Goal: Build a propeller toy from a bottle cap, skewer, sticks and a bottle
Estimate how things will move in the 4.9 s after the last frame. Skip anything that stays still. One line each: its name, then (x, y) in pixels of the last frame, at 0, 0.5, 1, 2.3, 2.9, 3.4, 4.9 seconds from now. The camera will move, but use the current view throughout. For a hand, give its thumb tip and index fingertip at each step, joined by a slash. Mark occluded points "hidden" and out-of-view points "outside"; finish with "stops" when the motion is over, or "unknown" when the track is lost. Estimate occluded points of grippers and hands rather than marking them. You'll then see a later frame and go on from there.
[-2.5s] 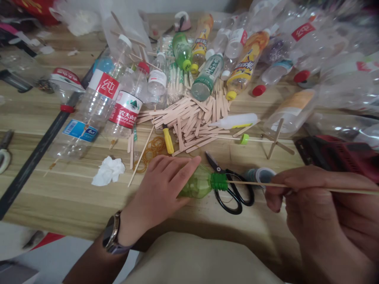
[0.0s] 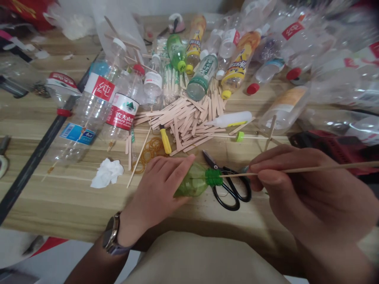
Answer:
green plastic bottle without cap: (191, 180) (190, 181) (191, 181) (177, 184) (192, 189) (212, 210) (208, 230)
long wooden skewer: hidden (297, 146) (299, 161) (192, 176) (192, 163) (192, 152) (192, 152)
thin piece of wire: hidden hidden hidden hidden (214, 203) hidden (208, 258)
left hand: (192, 188)/(196, 157) (197, 191)/(195, 158) (198, 193)/(195, 157) (187, 167)/(176, 143) (193, 168)/(176, 154) unknown

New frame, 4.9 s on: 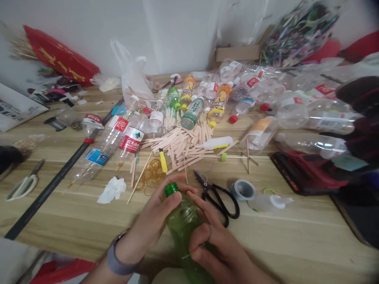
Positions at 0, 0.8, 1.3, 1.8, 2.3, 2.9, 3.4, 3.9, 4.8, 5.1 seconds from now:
green plastic bottle without cap: (187, 229) (147, 192) (132, 189) (134, 237) (150, 250) (129, 236) (156, 258) (173, 248) (168, 206) (169, 175)
stick propeller on skewer with green cap: (236, 157) (236, 157) (224, 159) (228, 157) (236, 152) (233, 151) (220, 148) (201, 152) stops
thin piece of wire: (186, 256) (123, 207) (113, 213) hidden hidden hidden hidden hidden hidden hidden
left hand: (182, 192)/(184, 178) (137, 153)/(134, 157) (116, 148)/(115, 152) (116, 188)/(123, 188) (156, 195)/(157, 196) (127, 189)/(130, 189) (161, 202)/(162, 202) (177, 198)/(177, 205) (183, 169)/(182, 175) (187, 147)/(185, 153)
right hand: (190, 247)/(192, 257) (238, 186)/(236, 189) (227, 161)/(231, 161) (233, 154)/(237, 154) (243, 144)/(243, 149) (239, 144)/(239, 146) (222, 138)/(220, 143) (195, 245)/(189, 226) unknown

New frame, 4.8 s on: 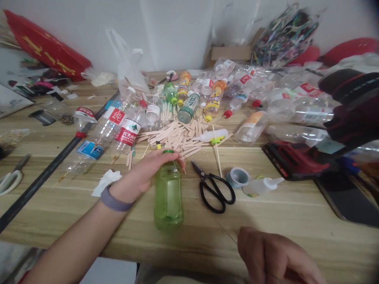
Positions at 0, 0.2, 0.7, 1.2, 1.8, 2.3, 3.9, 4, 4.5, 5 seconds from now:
green plastic bottle without cap: (168, 192) (167, 164) (159, 153) (169, 169) stops
black scissors: (211, 185) (211, 185) (211, 185) (211, 185) (211, 185) (211, 185) (211, 185) (211, 185) (232, 187) (301, 224)
small glue bottle with nozzle: (261, 186) (261, 186) (261, 186) (261, 186) (261, 186) (261, 186) (252, 149) stops
small wire spool: (238, 177) (238, 177) (238, 177) (238, 177) (238, 177) (238, 177) (231, 158) stops
thin piece of wire: hidden hidden hidden (218, 229) (222, 220) (220, 215) hidden hidden hidden (208, 184)
left hand: (182, 155)/(181, 162) (186, 136)/(183, 142) (180, 133)/(177, 138) (207, 181)/(219, 173) (221, 230)/(231, 206) (211, 213)/(210, 223) (207, 196)/(204, 204) (207, 194)/(204, 202) (199, 185)/(197, 195) (201, 185)/(198, 194)

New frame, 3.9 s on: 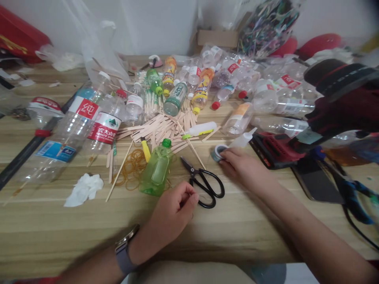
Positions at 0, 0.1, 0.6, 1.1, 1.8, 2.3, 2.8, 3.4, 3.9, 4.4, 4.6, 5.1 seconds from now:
black scissors: (200, 180) (200, 180) (222, 184) (281, 209) (280, 200) stops
yellow-green plastic ring: hidden hidden (249, 172) (249, 172) (224, 177) (192, 184) (193, 182) (197, 190) (201, 184) (198, 190) (199, 193) hidden
left hand: (197, 194)/(195, 203) (197, 193)/(195, 201) (189, 185)/(187, 194) (191, 185)/(188, 193) (194, 180)/(188, 189) (194, 181)/(192, 189) (195, 185)/(192, 190) (201, 192)/(199, 199) (195, 192)/(197, 196) (196, 187)/(195, 195) (197, 188)/(195, 196) (200, 193)/(200, 201)
right hand: (224, 161)/(221, 160) (220, 171)/(217, 165) (234, 197)/(230, 193) (296, 205)/(280, 197) (231, 185)/(229, 188) (199, 190)/(195, 192) (196, 187)/(193, 188) (202, 189)/(200, 193) (211, 184)/(207, 184) (206, 190)/(205, 196) (209, 188)/(209, 195) (207, 192)/(204, 197)

